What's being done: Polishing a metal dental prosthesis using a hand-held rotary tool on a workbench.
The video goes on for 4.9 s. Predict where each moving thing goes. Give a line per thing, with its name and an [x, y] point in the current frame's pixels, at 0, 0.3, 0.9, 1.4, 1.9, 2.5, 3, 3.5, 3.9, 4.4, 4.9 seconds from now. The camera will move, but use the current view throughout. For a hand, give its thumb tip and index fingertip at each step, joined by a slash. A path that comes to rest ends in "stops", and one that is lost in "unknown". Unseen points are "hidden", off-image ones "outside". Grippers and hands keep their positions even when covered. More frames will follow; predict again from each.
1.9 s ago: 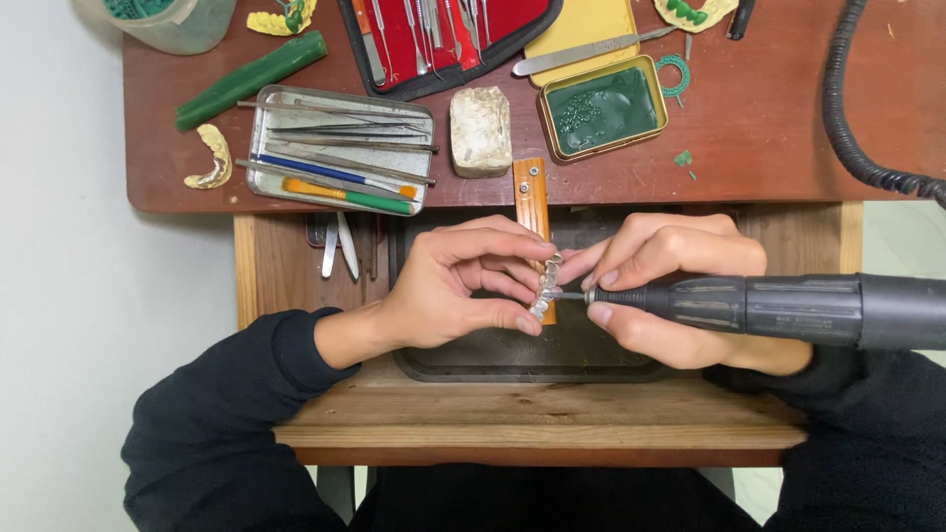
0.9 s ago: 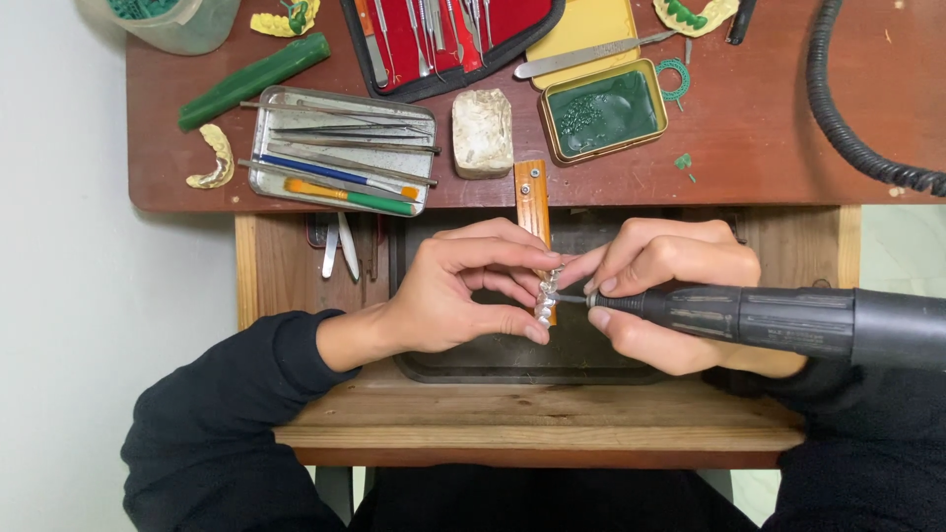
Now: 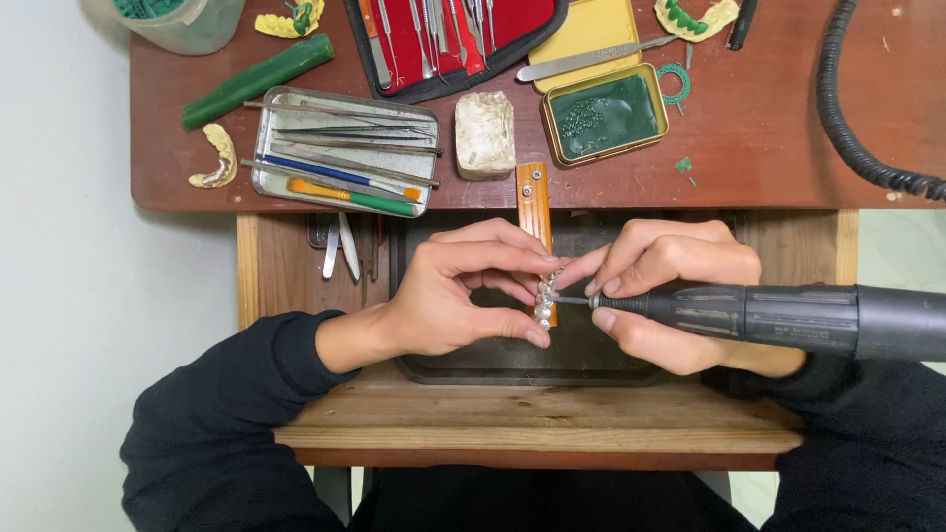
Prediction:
silver metal dental prosthesis: [544, 300] [543, 300] [539, 290] [535, 270] [528, 253] [542, 268] [538, 265] [537, 259] [529, 264] stops
black corded rotary tool: [783, 318] [785, 294] [767, 306] [798, 287] [801, 279] [770, 297] [761, 290] [760, 286] [780, 303] [768, 294] [757, 294]
left hand: [535, 340]/[551, 268] [538, 338]/[547, 269] [535, 327]/[540, 259] [516, 309]/[522, 242] [521, 298]/[523, 216] [536, 310]/[534, 234] [537, 305]/[532, 228] [535, 296]/[535, 223] [515, 304]/[524, 228] stops
right hand: [604, 314]/[629, 304] [621, 307]/[637, 290] [594, 308]/[615, 297] [619, 287]/[646, 268] [641, 276]/[657, 254] [600, 291]/[620, 270] [600, 285]/[614, 263] [584, 283]/[607, 261] [589, 293]/[627, 273] [579, 291]/[612, 277] [570, 290]/[611, 279]

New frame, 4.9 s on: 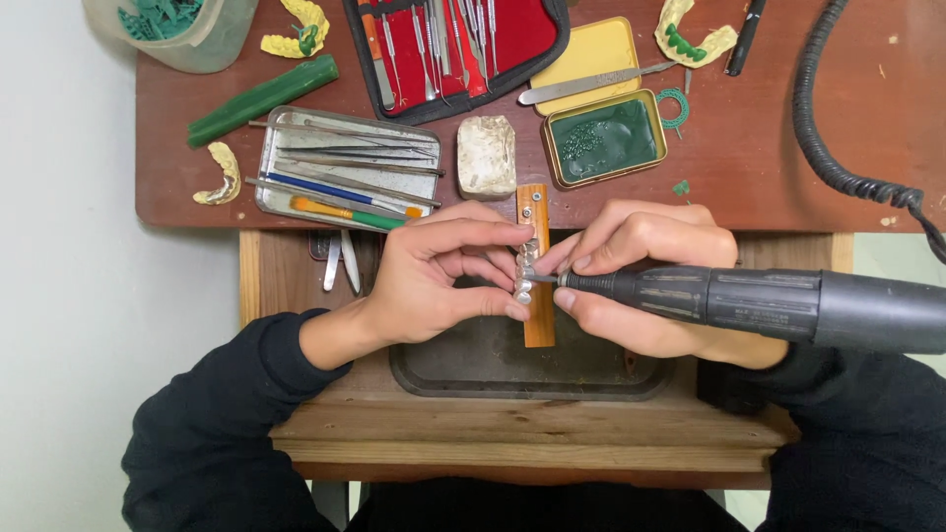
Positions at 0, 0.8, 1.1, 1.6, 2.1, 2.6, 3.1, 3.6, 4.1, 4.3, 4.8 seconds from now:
silver metal dental prosthesis: [526, 272] [527, 276] [527, 278] [526, 274] [527, 277] [526, 278] [526, 283] [524, 285] stops
black corded rotary tool: [746, 300] [750, 300] [749, 306] [739, 330] [745, 334] [749, 328] [753, 315] [755, 314] [763, 298] [768, 280] [758, 269]
left hand: [515, 315]/[525, 236] [516, 314]/[527, 243] [517, 317]/[526, 243] [514, 315]/[523, 239] [515, 316]/[524, 241] [515, 316]/[524, 243] [519, 321]/[527, 250] [518, 321]/[526, 249] [520, 323]/[529, 251] [524, 326]/[526, 258] [527, 320]/[514, 263]
right hand: [566, 296]/[606, 284] [569, 295]/[600, 285] [568, 298]/[602, 289] [559, 299]/[599, 295] [566, 297]/[610, 299] [567, 299]/[613, 297] [569, 296]/[604, 291] [574, 305]/[607, 295] [579, 301]/[609, 290] [588, 300]/[617, 281] [579, 294]/[609, 272]

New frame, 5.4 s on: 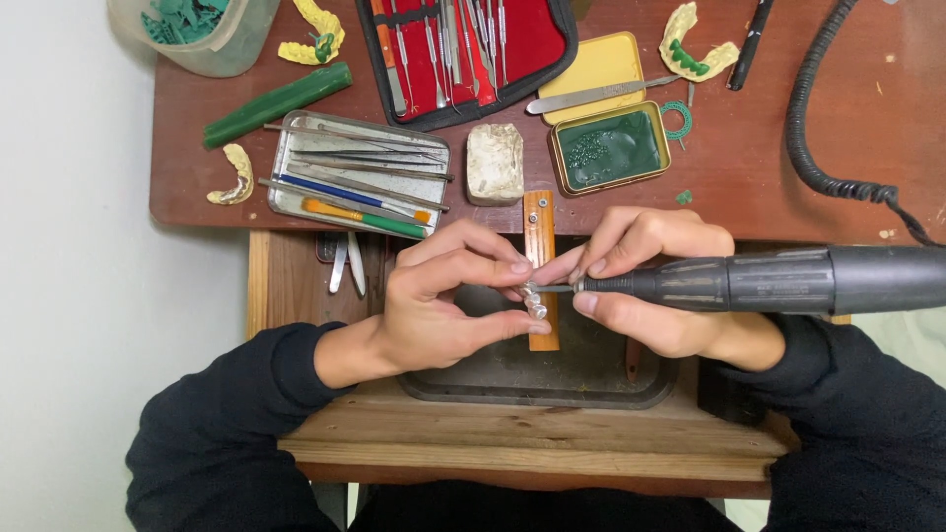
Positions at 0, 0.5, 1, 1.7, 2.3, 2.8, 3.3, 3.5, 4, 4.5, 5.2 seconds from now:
black corded rotary tool: [763, 281] [764, 252] [764, 278] [780, 284] [759, 320] [748, 337] [766, 360] [780, 340] [765, 357] [754, 360] [791, 342]
left hand: [535, 323]/[523, 272] [537, 326]/[525, 272] [538, 325]/[526, 284] [536, 326]/[522, 301] [537, 325]/[527, 301] [535, 319]/[523, 298] [531, 322]/[518, 305] [530, 323]/[519, 308] [532, 324]/[522, 308] [535, 328]/[519, 300] [515, 334]/[516, 257]
right hand: [586, 302]/[615, 283] [597, 293]/[623, 264] [584, 303]/[613, 282] [598, 304]/[629, 278] [582, 314]/[609, 301] [575, 319]/[602, 310] [586, 321]/[620, 310] [597, 319]/[632, 304] [584, 327]/[620, 317] [579, 327]/[604, 318] [604, 319]/[635, 298]

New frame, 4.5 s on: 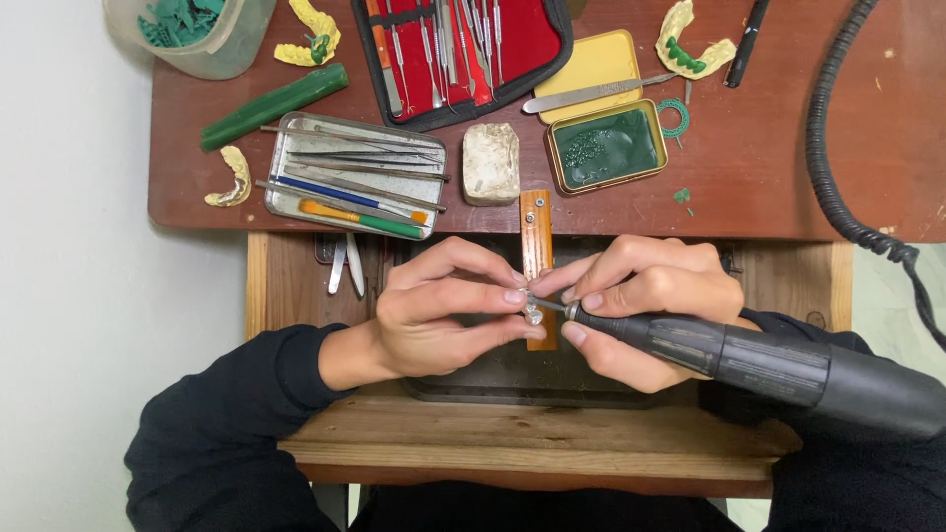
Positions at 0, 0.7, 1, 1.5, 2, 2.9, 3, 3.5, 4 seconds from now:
silver metal dental prosthesis: [529, 307] [531, 289] [529, 280] [509, 268] [519, 255] [526, 286] [526, 288] [532, 290] [536, 296]
black corded rotary tool: [754, 359] [793, 340] [794, 337] [788, 354] [773, 327] [782, 346] [787, 344] [784, 331] [772, 323]
left hand: [532, 327]/[515, 299] [511, 332]/[511, 255] [509, 327]/[516, 244] [507, 294]/[477, 260] [505, 274]/[482, 261] [513, 322]/[533, 263] [511, 322]/[537, 263] [512, 314]/[542, 270] [517, 318]/[549, 278]
right hand: [576, 325]/[601, 316] [601, 318]/[633, 296] [605, 314]/[638, 292] [599, 327]/[627, 299] [590, 316]/[617, 287] [597, 320]/[624, 294] [596, 316]/[627, 295] [592, 315]/[621, 297] [584, 310]/[615, 300]

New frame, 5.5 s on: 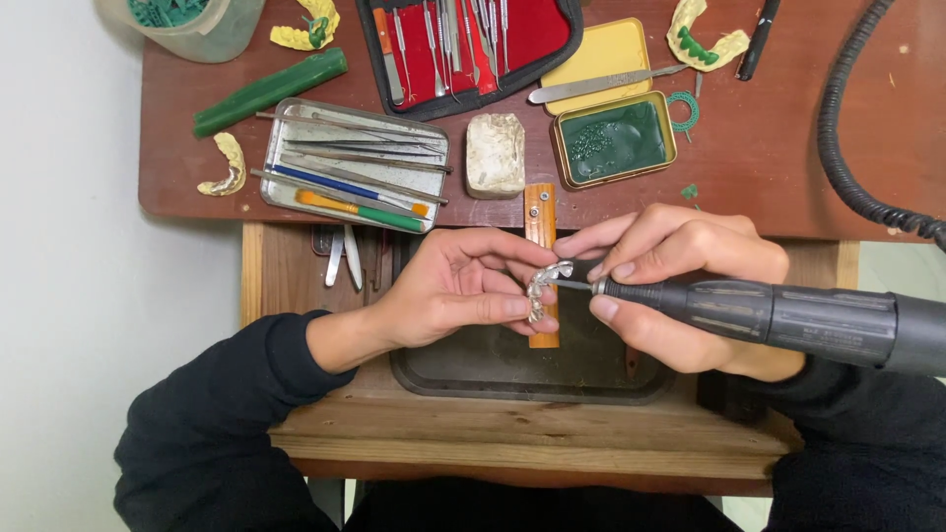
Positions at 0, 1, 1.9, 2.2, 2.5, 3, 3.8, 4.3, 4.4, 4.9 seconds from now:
black corded rotary tool: [804, 319] [801, 320] [795, 323] [800, 317] [813, 254] [803, 265] [811, 252] [811, 258] [806, 261] [807, 269]
left hand: [517, 314]/[549, 260] [522, 319]/[549, 269] [523, 313]/[548, 269] [521, 316]/[548, 273] [520, 321]/[555, 278] [524, 326]/[553, 282] [523, 331]/[551, 282] stops
right hand: [607, 309]/[631, 284] [603, 310]/[634, 295] [600, 310]/[629, 296] [605, 308]/[636, 293] [616, 300]/[643, 271] [607, 302]/[640, 281] [618, 299]/[645, 273] [615, 299]/[646, 272] [611, 301]/[639, 274] [611, 305]/[638, 281]

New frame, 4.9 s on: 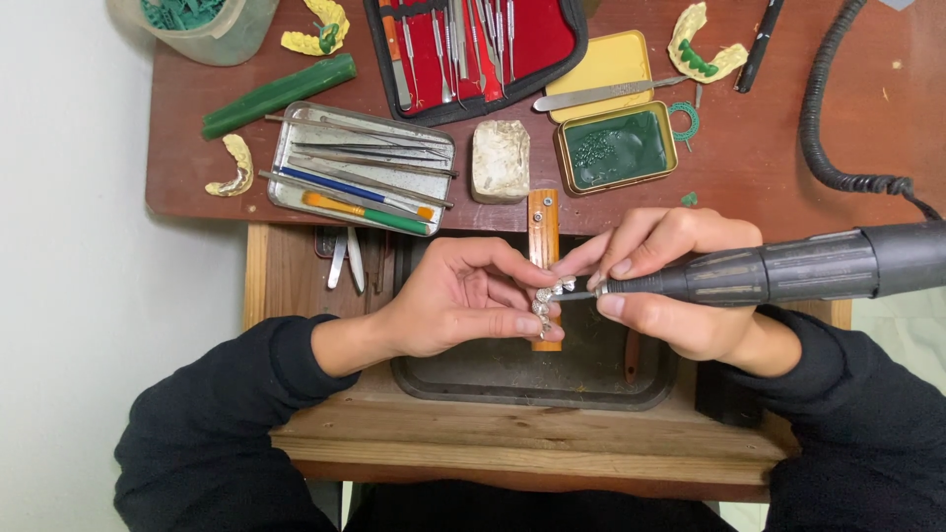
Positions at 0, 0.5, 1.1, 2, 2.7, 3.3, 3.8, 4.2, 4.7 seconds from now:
black corded rotary tool: [795, 269] [798, 269] [806, 279] [753, 367] [762, 366] [764, 363] [767, 359] [794, 298] [781, 271]
left hand: [523, 334]/[545, 285] [525, 334]/[547, 288] [525, 320]/[549, 254] [523, 325]/[543, 259] [523, 328]/[541, 264] [523, 326]/[541, 258] [524, 325]/[538, 257] [518, 321]/[540, 250] [521, 315]/[549, 266]
right hand: [609, 306]/[636, 282] [611, 303]/[635, 278] [616, 301]/[645, 276] [575, 328]/[609, 321] [581, 330]/[611, 318] [586, 331]/[610, 318] [588, 325]/[617, 316] [611, 312]/[638, 279] [598, 303]/[625, 273]

